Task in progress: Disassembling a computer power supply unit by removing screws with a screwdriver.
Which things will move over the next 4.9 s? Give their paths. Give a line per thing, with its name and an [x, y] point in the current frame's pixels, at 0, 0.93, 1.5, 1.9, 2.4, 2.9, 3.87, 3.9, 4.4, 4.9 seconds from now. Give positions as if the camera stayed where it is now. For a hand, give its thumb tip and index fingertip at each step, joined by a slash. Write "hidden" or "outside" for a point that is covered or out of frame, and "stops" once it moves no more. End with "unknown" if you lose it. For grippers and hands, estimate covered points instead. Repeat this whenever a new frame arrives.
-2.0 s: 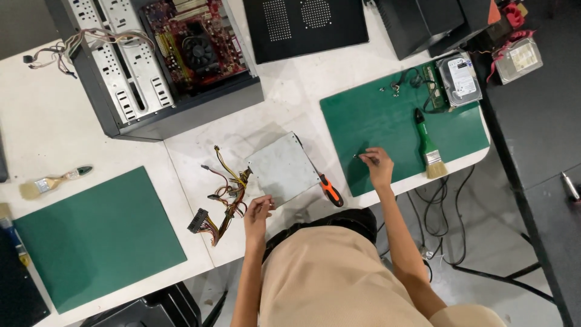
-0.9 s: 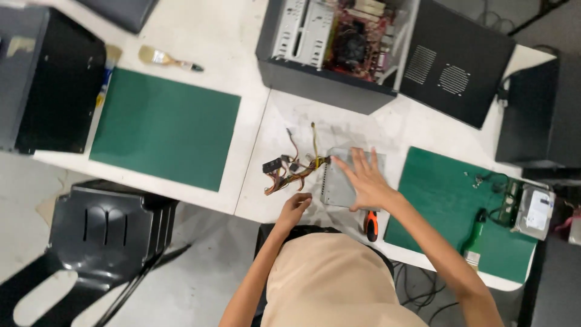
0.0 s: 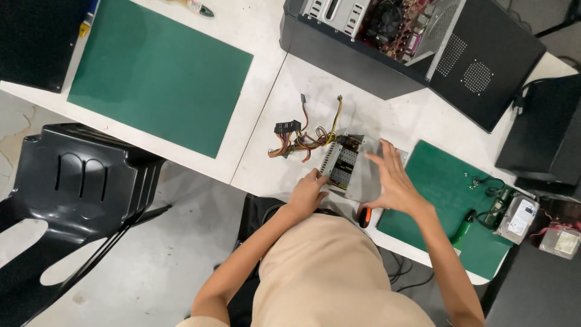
power supply unit with fan and cables: [343, 166] [352, 172] [350, 171] [345, 169] [343, 167] [345, 164] [366, 171] stops
grey metal power supply cover: [370, 173] [385, 181] [382, 184] [382, 181] [385, 182] [383, 175] [443, 158] [445, 159] [435, 140] [434, 128]
left hand: [326, 191]/[328, 183] [359, 169]/[360, 170] [361, 170]/[361, 170] [362, 173]/[362, 165] [354, 184]/[358, 163] [363, 163]/[370, 149] [358, 148]/[358, 150] [354, 148]/[355, 149] [342, 163]/[342, 164] [350, 166]/[351, 165]
right hand: [365, 212]/[365, 157] [372, 214]/[385, 165] [376, 215]/[383, 165] [371, 212]/[382, 164] [370, 212]/[379, 164] [376, 178]/[370, 163] [442, 187]/[449, 165] [442, 186]/[449, 164] [475, 165]/[460, 146] [463, 121]/[466, 119]

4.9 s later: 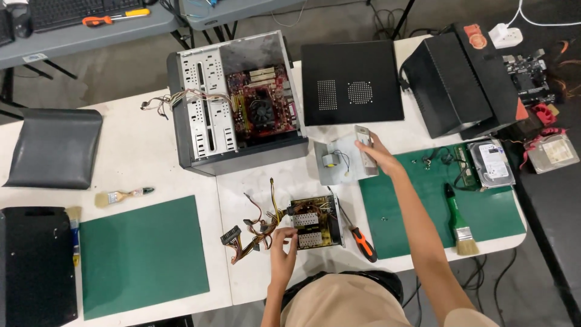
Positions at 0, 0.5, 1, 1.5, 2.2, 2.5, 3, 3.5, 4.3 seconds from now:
power supply unit with fan and cables: [316, 223] [316, 223] [320, 222] [319, 225] [315, 237] [305, 244] [303, 247] [293, 251] [293, 253]
orange and black screwdriver: [356, 233] [356, 233] [356, 233] [361, 233] [392, 238] [365, 241] [356, 248] [342, 251] [340, 281]
left hand: [295, 236]/[298, 233] [292, 243]/[295, 239] [350, 243]/[336, 236] [349, 245]/[333, 227] [313, 259]/[311, 238] [301, 266]/[301, 245] [294, 261]/[296, 243] [280, 261]/[289, 248] [276, 260]/[286, 246]
right hand: [356, 142]/[366, 131] [370, 139]/[369, 128] [367, 201]/[373, 183] [364, 254]/[370, 233] [416, 233]/[424, 226] [401, 238]/[417, 228] [393, 246]/[410, 237] [376, 251]/[392, 240] [349, 291]/[388, 292]

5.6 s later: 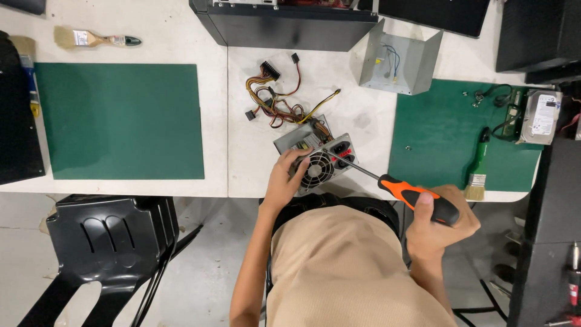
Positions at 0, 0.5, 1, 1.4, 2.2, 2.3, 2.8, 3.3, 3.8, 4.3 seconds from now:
orange and black screwdriver: [390, 184] [377, 198] [378, 181] [388, 176] [391, 181] [385, 182] [384, 174] [384, 170] [389, 165] [371, 181]
right hand: [428, 191]/[422, 205] [397, 249]/[407, 258] [399, 203]/[418, 181] [419, 204]/[443, 173] [442, 209]/[429, 209] [427, 212]/[433, 225] [426, 194]/[414, 191] [423, 180]/[423, 166] [400, 190]/[422, 150] [408, 218]/[392, 216]

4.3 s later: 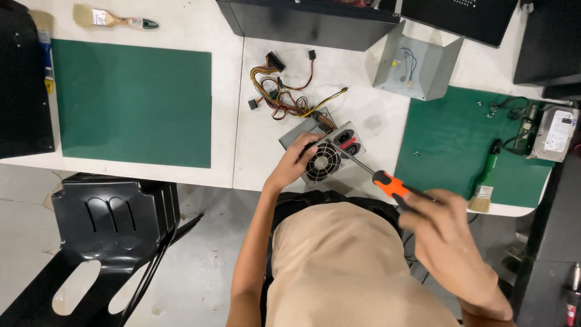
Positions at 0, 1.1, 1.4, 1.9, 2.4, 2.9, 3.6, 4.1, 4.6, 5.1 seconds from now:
orange and black screwdriver: [384, 181] [384, 182] [382, 172] [380, 182] [390, 171] [401, 163] [385, 172] [412, 171] [395, 152] [371, 153]
small silver screw: [328, 141] [329, 142] [332, 141] [329, 141] [327, 144] [331, 146] [336, 147] [330, 144] [336, 142] [342, 139]
left hand: [315, 146]/[324, 137] [316, 147]/[325, 137] [315, 146]/[325, 136] [317, 147]/[325, 137] [314, 149]/[324, 132] [316, 147]/[331, 139] [332, 143]/[330, 140] [334, 143]/[325, 140] [328, 137]/[327, 135] [330, 140]/[329, 134]
right hand: [419, 220]/[403, 217] [403, 210]/[412, 214] [413, 195]/[407, 187] [414, 221]/[394, 226] [418, 199]/[422, 177] [439, 181]/[423, 162] [411, 210]/[387, 210] [462, 194]/[437, 198] [405, 164]/[417, 156] [360, 144]/[363, 133]

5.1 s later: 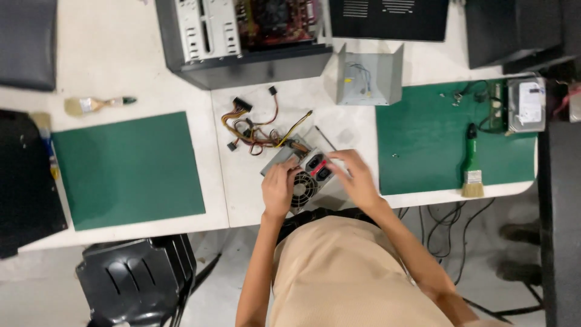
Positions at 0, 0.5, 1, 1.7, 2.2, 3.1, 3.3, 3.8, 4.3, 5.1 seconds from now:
orange and black screwdriver: [343, 164] [343, 164] [343, 164] [358, 165] [390, 163] [378, 199] [383, 193] [391, 190] [386, 190] [375, 206]
small silver screw: [300, 167] [301, 165] [409, 165] [394, 160] stops
left hand: [300, 167]/[296, 163] [300, 172]/[295, 165] [305, 166]/[292, 165] [301, 161]/[295, 185] [300, 157]/[296, 180] [302, 153]/[293, 181] [302, 153]/[294, 180] [303, 154]/[287, 178] stops
right hand: [328, 165]/[328, 154] [303, 168]/[302, 160] [406, 168]/[414, 158] [369, 175]/[379, 162] [391, 169]/[407, 158] [403, 206]/[417, 192] [404, 194]/[421, 186] [415, 180]/[437, 189] [408, 179]/[433, 191] [384, 213]/[398, 204]

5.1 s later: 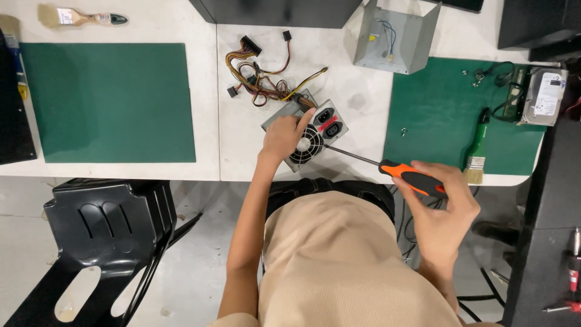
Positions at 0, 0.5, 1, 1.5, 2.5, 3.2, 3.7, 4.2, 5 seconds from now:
orange and black screwdriver: [389, 167] [367, 180] [370, 169] [379, 153] [377, 167] [369, 161] [367, 155] [377, 159] [368, 165]
left hand: [313, 113]/[291, 138] [308, 108]/[284, 131] stops
right hand: [398, 176]/[417, 166] [395, 209]/[405, 233] [404, 199]/[393, 177] [411, 164]/[418, 135] [411, 192]/[396, 189] [394, 188]/[415, 149] [388, 173]/[404, 155] [407, 170]/[415, 156] [386, 198]/[390, 174]

